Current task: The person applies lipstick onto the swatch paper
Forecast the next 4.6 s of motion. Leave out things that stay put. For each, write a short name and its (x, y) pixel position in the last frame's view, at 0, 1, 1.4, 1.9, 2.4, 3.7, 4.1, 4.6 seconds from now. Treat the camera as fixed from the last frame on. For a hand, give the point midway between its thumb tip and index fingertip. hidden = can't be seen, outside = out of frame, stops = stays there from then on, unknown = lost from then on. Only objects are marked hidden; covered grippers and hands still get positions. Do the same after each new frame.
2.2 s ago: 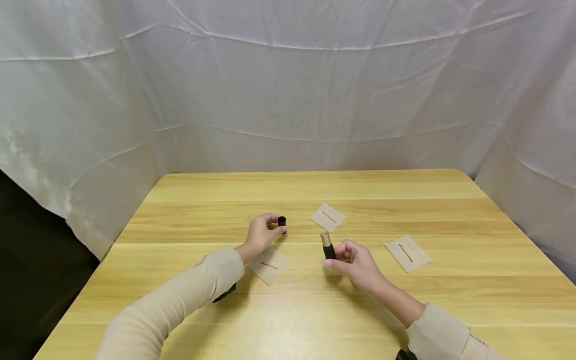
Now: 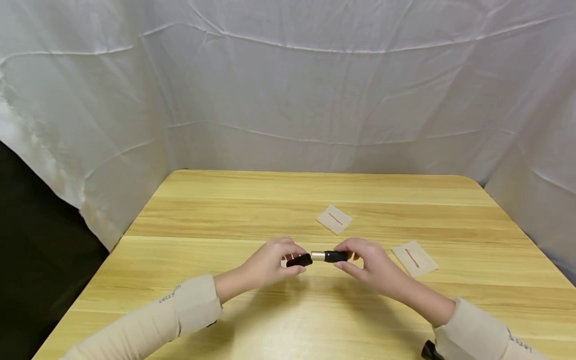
black lipstick cap: hidden (302, 267) (305, 266) (307, 269) (307, 276) (310, 268) (311, 256) (313, 244)

